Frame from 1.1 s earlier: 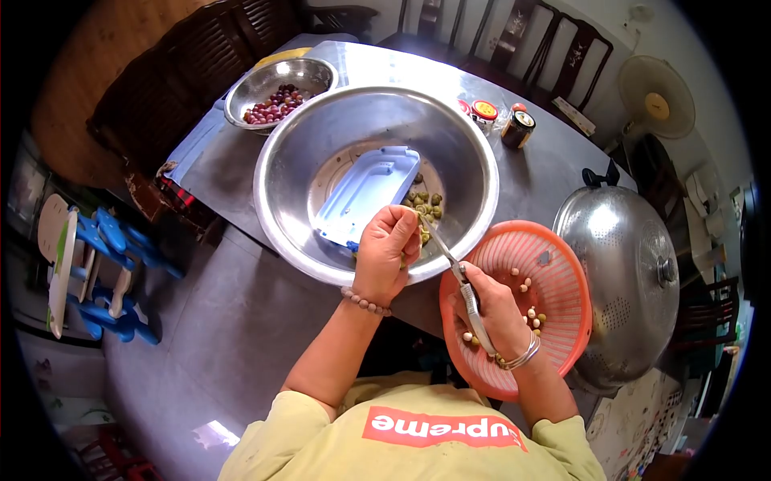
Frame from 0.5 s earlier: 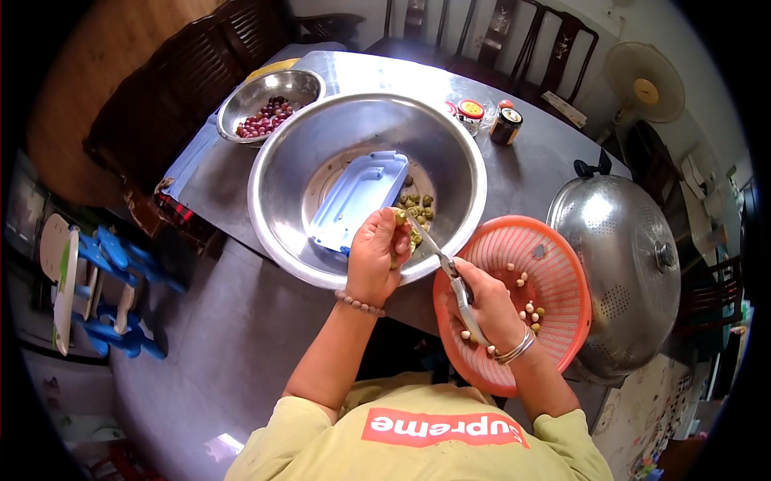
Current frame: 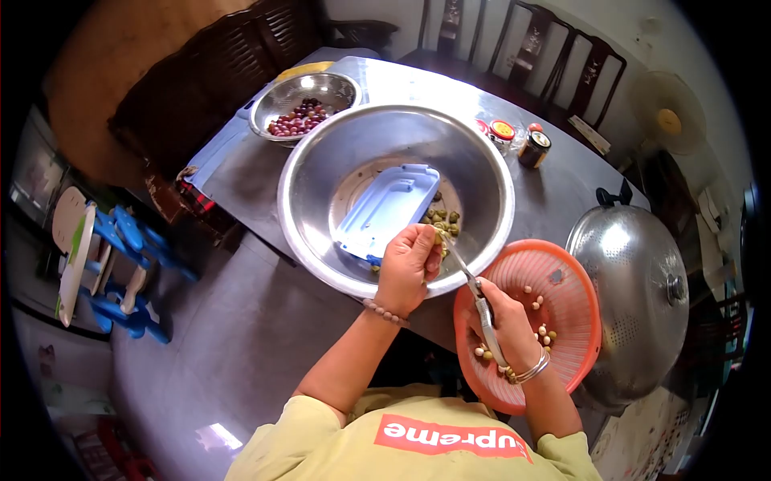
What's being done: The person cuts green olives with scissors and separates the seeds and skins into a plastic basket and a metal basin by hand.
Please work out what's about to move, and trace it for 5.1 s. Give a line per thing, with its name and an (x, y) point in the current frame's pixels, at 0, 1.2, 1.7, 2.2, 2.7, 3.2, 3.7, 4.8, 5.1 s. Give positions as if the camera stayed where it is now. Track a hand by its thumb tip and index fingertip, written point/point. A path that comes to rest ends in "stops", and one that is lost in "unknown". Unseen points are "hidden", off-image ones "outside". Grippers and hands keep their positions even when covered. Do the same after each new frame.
left hand: (425, 227)/(437, 238) (438, 236)/(444, 234) (437, 233)/(442, 238) (431, 231)/(441, 230) (434, 233)/(433, 229) (435, 236)/(435, 232) (434, 236)/(434, 228) (439, 238)/(446, 223) (434, 232)/(439, 224)

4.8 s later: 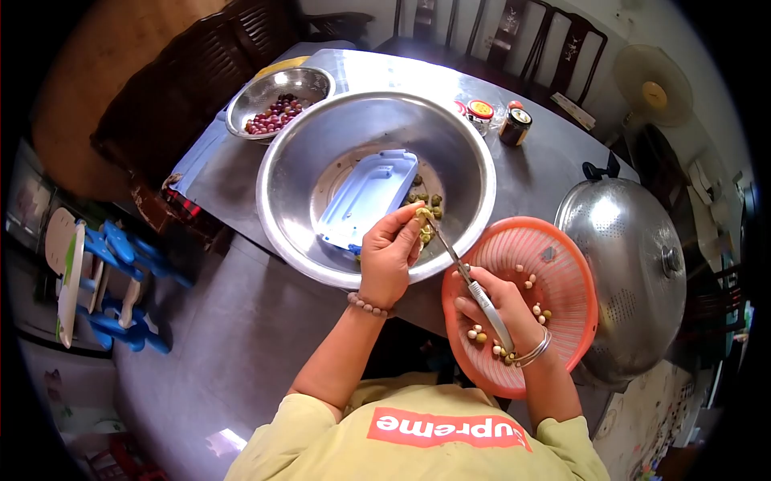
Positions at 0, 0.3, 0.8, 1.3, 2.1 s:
right hand: (459, 303)/(460, 280) (455, 299)/(459, 272) (461, 291)/(466, 260) (462, 293)/(464, 261) (452, 303)/(457, 275)

